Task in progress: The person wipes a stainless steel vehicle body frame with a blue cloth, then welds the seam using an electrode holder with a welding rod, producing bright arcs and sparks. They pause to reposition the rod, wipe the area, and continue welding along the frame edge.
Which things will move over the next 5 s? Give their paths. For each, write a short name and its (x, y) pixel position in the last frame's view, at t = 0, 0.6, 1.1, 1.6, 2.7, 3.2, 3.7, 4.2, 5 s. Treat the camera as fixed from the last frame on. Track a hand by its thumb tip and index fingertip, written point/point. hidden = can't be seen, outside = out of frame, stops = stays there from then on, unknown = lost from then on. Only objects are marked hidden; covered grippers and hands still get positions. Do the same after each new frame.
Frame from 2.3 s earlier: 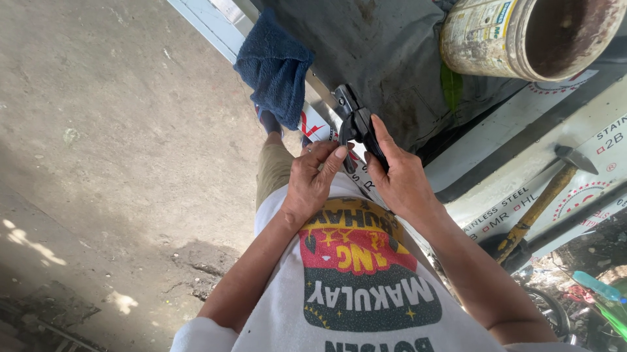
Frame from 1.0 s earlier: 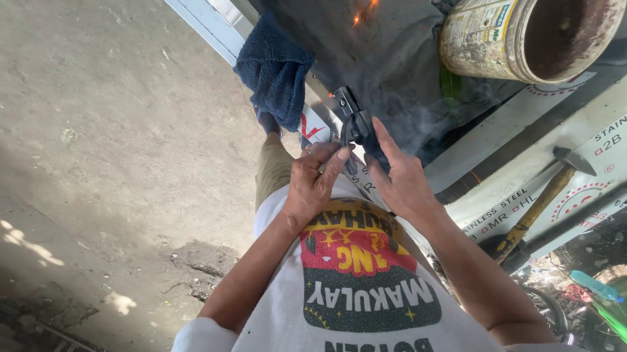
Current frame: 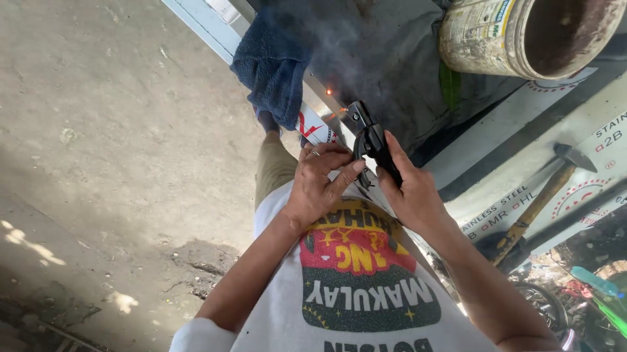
black electrode holder: (372, 142) (375, 148) (411, 134) (415, 149) (424, 185) (417, 180) (416, 178) (418, 184) (369, 155)
blue wiping cloth: (270, 68) (270, 68) (270, 68) (308, 115) (401, 150) (415, 166) (365, 140) (308, 87) outside
left hand: (362, 168)/(355, 162) (361, 188)/(356, 162) (290, 80)/(295, 53) (312, 111)/(315, 103) (367, 147)/(366, 127) (371, 169)/(359, 155) (337, 143)/(327, 134) (303, 97)/(296, 85) (149, 15)/outside
right hand: (381, 171)/(391, 128) (378, 171)/(386, 129) (403, 165)/(426, 127) (402, 179)/(433, 149) (403, 204)/(437, 192) (399, 199)/(432, 184) (398, 196)/(429, 181) (398, 202)/(432, 189) (359, 192)/(383, 146)

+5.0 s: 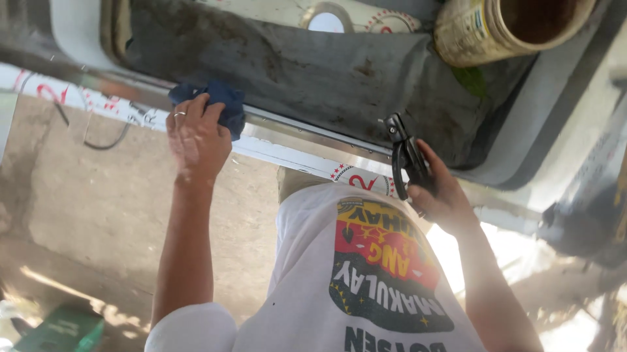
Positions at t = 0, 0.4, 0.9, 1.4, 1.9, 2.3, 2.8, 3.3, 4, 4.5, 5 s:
black electrode holder: (408, 156) (330, 148) (291, 122) (223, 77) (60, 24) outside outside outside outside outside outside
blue wiping cloth: (214, 106) (194, 108) (214, 126) outside stops
left hand: (218, 125)/(222, 109) (221, 136)/(210, 117) (211, 160)/(209, 152) (181, 184)/(188, 182) outside outside outside outside outside outside outside
right hand: (409, 192)/(421, 144) (326, 184)/(336, 149) (278, 156)/(292, 128) (211, 99)/(225, 85) (45, 44)/(73, 34) outside outside outside outside outside outside

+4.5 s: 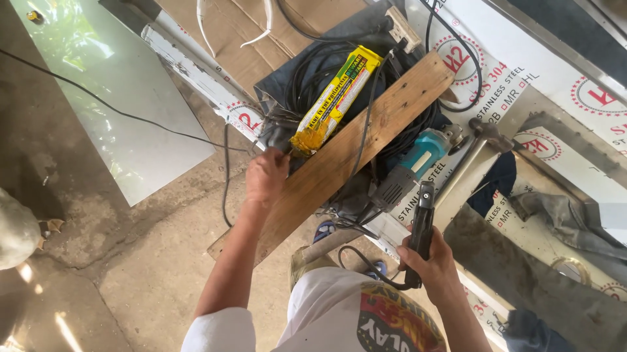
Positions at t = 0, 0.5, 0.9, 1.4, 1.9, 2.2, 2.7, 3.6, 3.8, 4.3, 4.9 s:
black electrode holder: (421, 233) (435, 243) (465, 325) outside outside outside outside outside outside outside outside
blue wiping cloth: (534, 332) (534, 332) (534, 332) (534, 332) (534, 332) (534, 332) (534, 332) (534, 332) (534, 332) (534, 332) outside
yellow welding rod packet: (336, 100) (598, 206) (598, 206) (598, 206) (598, 206) (598, 206) (598, 206) (598, 206) (598, 206) (598, 206) hidden
long thin welding rod: hidden (213, 143) (342, 231) (514, 348) outside outside outside outside outside outside outside
left hand: (285, 155)/(280, 159) (180, 151)/(174, 144) (333, 209)/(335, 212) outside outside outside outside outside outside outside outside
right hand: (401, 250)/(410, 231) (415, 260)/(423, 233) (441, 333)/(453, 306) outside outside outside outside outside outside outside outside

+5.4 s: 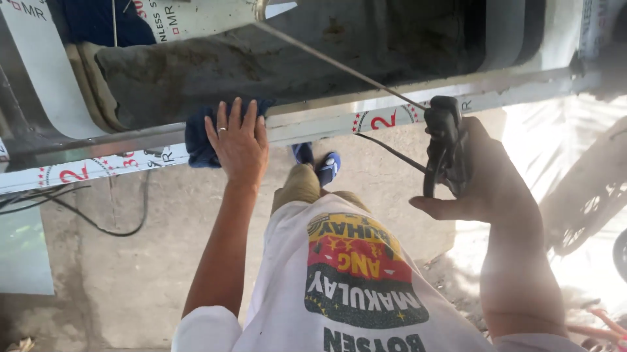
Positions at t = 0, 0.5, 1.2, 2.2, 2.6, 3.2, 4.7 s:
black electrode holder: (446, 147) (472, 114) (510, 33) outside outside (503, 62) (447, 99)
blue wiping cloth: (214, 133) (228, 164) (244, 150) (262, 143) (275, 132) stops
long thin welding rod: (341, 66) (328, 73) (341, 43) (347, 9) outside (373, 71) (346, 108)
left hand: (262, 119)/(255, 102) (269, 137)/(254, 125) (281, 133)/(258, 127) (313, 131)/(312, 116) (294, 117)/(277, 106) (398, 117)/(381, 113) (437, 128)/(446, 111)
right hand: (419, 203)/(443, 138) (459, 177)/(463, 106) (520, 119)/(473, 33) (531, 67)/outside (571, 37)/outside (514, 129)/(512, 56) (469, 152)/(453, 79)

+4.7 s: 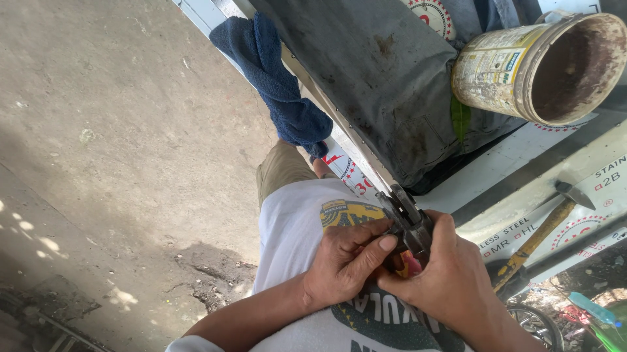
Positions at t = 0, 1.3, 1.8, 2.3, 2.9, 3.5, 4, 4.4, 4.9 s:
black electrode holder: (408, 223) (414, 224) (416, 224) (415, 225) (416, 227) (415, 224) (426, 235) (428, 244) (429, 245)
long thin welding rod: (343, 131) (347, 128) (347, 123) (350, 131) (352, 132) (362, 147) (361, 139) (367, 150) (371, 153)
left hand: (388, 239)/(399, 229) (392, 240)/(401, 227) (395, 243)/(405, 230) (393, 241)/(403, 230) (394, 241)/(403, 230) (394, 244)/(404, 226) (402, 255)/(410, 241) (409, 262)/(412, 249) (407, 266)/(413, 245)
right hand: (376, 266)/(421, 212) (379, 267)/(423, 215) (384, 272)/(426, 214) (381, 267)/(423, 213) (380, 269)/(423, 216) (383, 272)/(424, 217) (387, 282)/(433, 223) (392, 285)/(438, 236) (388, 286)/(435, 230)

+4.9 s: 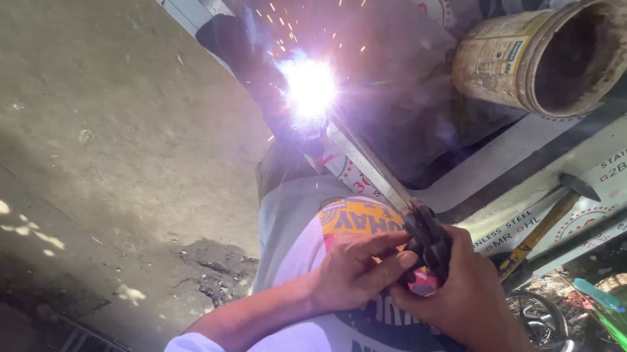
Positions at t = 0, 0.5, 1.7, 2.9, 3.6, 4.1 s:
black electrode holder: (427, 239) (460, 241) (480, 248) (452, 262) (442, 249) (436, 245)
blue wiping cloth: (255, 74) (255, 74) (325, 129) (311, 120) (306, 128) (336, 168)
long thin welding rod: (364, 149) (400, 129) (499, 143) (489, 175) (472, 161) (463, 150)
left hand: (406, 261)/(411, 240) (299, 113)/(261, 65) (343, 104)/(326, 91) (330, 99)/(304, 92) (323, 101)/(297, 92) (354, 140)/(335, 126)
right hand: (388, 282)/(433, 223) (408, 276)/(459, 253) (419, 259)/(468, 247) (390, 266)/(439, 255) (381, 258)/(430, 246) (376, 251)/(427, 248)

